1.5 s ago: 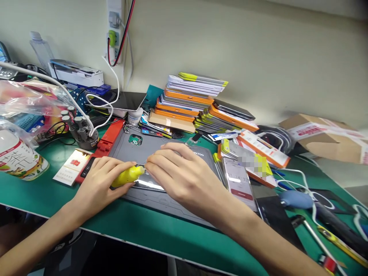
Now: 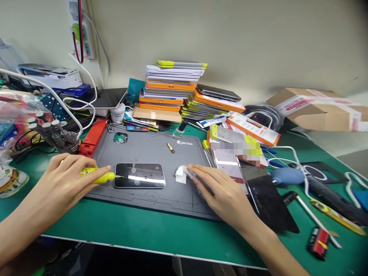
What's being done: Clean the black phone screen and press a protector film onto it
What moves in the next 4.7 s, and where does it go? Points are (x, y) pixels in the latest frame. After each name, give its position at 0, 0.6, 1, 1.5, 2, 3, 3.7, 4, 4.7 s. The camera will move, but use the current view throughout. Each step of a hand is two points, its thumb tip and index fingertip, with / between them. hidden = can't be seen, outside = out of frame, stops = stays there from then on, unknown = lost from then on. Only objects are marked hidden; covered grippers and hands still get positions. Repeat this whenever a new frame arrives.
small yellow squeeze bottle: (99, 176) (126, 148) (105, 129) stops
white cleaning wipe: (182, 174) (182, 178) (156, 186) (149, 177) (123, 164) (154, 175) (164, 179) (185, 169) (156, 180)
left hand: (97, 181)/(112, 170) (131, 153)/(132, 143) (108, 130)/(101, 120) (100, 152)/(92, 128) (72, 185)/(75, 196) (72, 186)/(76, 194) (72, 187)/(76, 194) (73, 187)/(77, 193) (76, 187)/(81, 190)
right hand: (195, 179)/(185, 168) (192, 177)/(189, 178) (153, 202)/(150, 178) (137, 202)/(141, 172) (110, 202)/(119, 169) (158, 198)/(149, 175) (175, 183)/(163, 180) (188, 166)/(188, 175) (166, 200)/(159, 174)

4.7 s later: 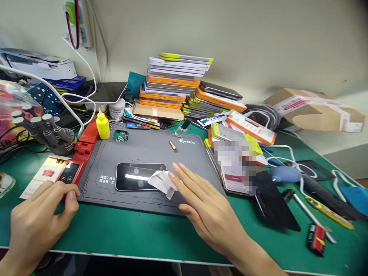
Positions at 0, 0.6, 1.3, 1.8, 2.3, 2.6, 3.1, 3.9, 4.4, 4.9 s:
black phone with silver edge: (141, 177) (141, 177) (141, 177) (141, 177) (141, 177) (141, 177) (131, 181) (149, 176) (154, 181) (153, 178)
white cleaning wipe: (163, 182) (148, 179) (119, 170) (159, 166) (149, 163) (128, 174) (141, 171) (169, 160) hidden hidden
left hand: (72, 192)/(77, 195) (73, 192)/(78, 195) (73, 188)/(77, 190) (74, 190)/(78, 194) (77, 192)/(82, 197) (96, 175)/(100, 176) (136, 155)/(132, 152) (144, 184)/(150, 168) (145, 195)/(152, 173) (144, 191)/(151, 166)
right hand: (174, 204)/(167, 176) (144, 218)/(140, 177) (112, 216)/(114, 176) (157, 196)/(153, 167) (149, 199)/(145, 170) (124, 216)/(120, 180) (149, 191)/(136, 184) (175, 172)/(165, 167) unknown

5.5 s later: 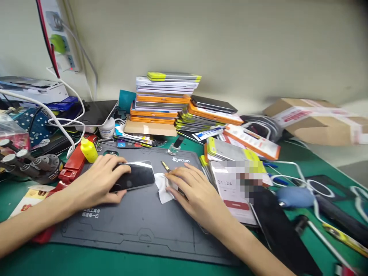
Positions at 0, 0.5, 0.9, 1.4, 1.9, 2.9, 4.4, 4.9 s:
black phone with silver edge: (133, 176) (144, 148) (141, 151) stops
white cleaning wipe: (164, 188) (181, 169) (180, 172) stops
black phone with dark purple edge: (279, 228) (279, 228) (279, 228) (269, 217) (308, 223) (143, 199) (128, 215) (117, 202)
gray precision screwdriver: hidden hidden hidden hidden hidden hidden outside (180, 200)
left hand: (122, 186)/(129, 172) (134, 156)/(138, 145) (128, 177)/(137, 165) (123, 186)/(126, 180) (121, 184)/(122, 184) (131, 226)/(137, 198) (70, 266)/(68, 256) (179, 218)/(177, 191)
right hand: (168, 187)/(164, 177) (200, 163)/(193, 159) (217, 225)/(211, 205) (265, 232)/(287, 209) (323, 246)/(341, 214) (158, 203)/(150, 176) (168, 222)/(156, 204) (181, 202)/(175, 193)

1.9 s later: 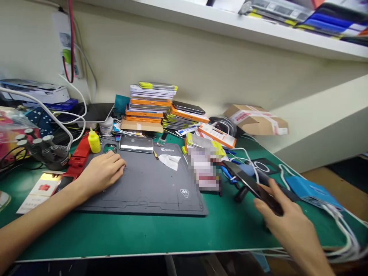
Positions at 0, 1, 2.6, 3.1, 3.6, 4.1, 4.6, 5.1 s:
black phone with dark purple edge: (252, 186) (140, 180) (132, 180) (121, 177) (143, 170) (144, 174) stops
gray precision screwdriver: hidden hidden (76, 216) (167, 167) (170, 155) (172, 130) (160, 130) (156, 135)
left hand: (123, 166)/(123, 168) (133, 195)/(136, 176) (97, 206)/(94, 200) (167, 178)/(165, 163) (156, 185)/(150, 147) (158, 188)/(139, 153) (159, 190)/(138, 154) (160, 192)/(139, 154)
right hand: (256, 195)/(265, 175) (152, 180)/(145, 161) (160, 183)/(152, 170) (168, 166)/(164, 165) (164, 162)/(165, 146) (172, 127)/(185, 94) (159, 134)/(168, 100) (159, 137)/(163, 107)

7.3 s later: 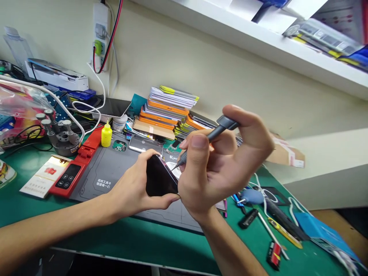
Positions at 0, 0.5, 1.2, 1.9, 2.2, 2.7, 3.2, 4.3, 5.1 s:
black phone with dark purple edge: (161, 176) (162, 177) (161, 178) (161, 176) (160, 174) (156, 174) (157, 175) (151, 179) (149, 180)
gray precision screwdriver: (202, 143) (201, 142) (195, 144) (206, 146) (222, 135) (195, 170) (191, 163) (176, 173) (184, 163)
left hand: (176, 198)/(160, 155) (177, 200)/(160, 155) (175, 198)/(159, 155) (173, 194)/(158, 155) (169, 190)/(157, 154) (161, 187)/(158, 156) (162, 187)/(159, 154) (154, 187)/(157, 164) (151, 192)/(156, 168)
right hand: (194, 138)/(217, 114) (193, 139)/(212, 115) (205, 144)/(221, 109) (204, 142)/(234, 115) (215, 126)/(226, 108) (171, 167)/(168, 170) (175, 169)/(173, 168) (167, 175)/(166, 174) (176, 166)/(167, 161)

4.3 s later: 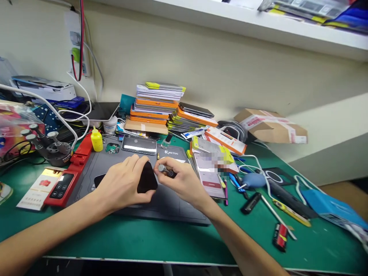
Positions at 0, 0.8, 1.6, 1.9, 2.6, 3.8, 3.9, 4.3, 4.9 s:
gray precision screwdriver: (166, 170) (173, 159) (168, 131) (160, 131) (160, 134) (160, 133) (161, 134) (162, 126) (181, 167)
left hand: (148, 187)/(148, 164) (146, 191)/(148, 167) (163, 184)/(133, 158) (163, 185)/(135, 159) (163, 186)/(136, 160) (165, 188)/(137, 159) (165, 188)/(136, 159) (163, 185)/(136, 157) (154, 182)/(148, 162)
right hand: (158, 174)/(157, 172) (165, 163)/(157, 159) (177, 112)/(177, 99) (168, 117)/(166, 102) (168, 119)/(164, 105) (164, 126)/(165, 106) (171, 126)/(165, 107) (159, 114)/(169, 95) (157, 168)/(156, 171)

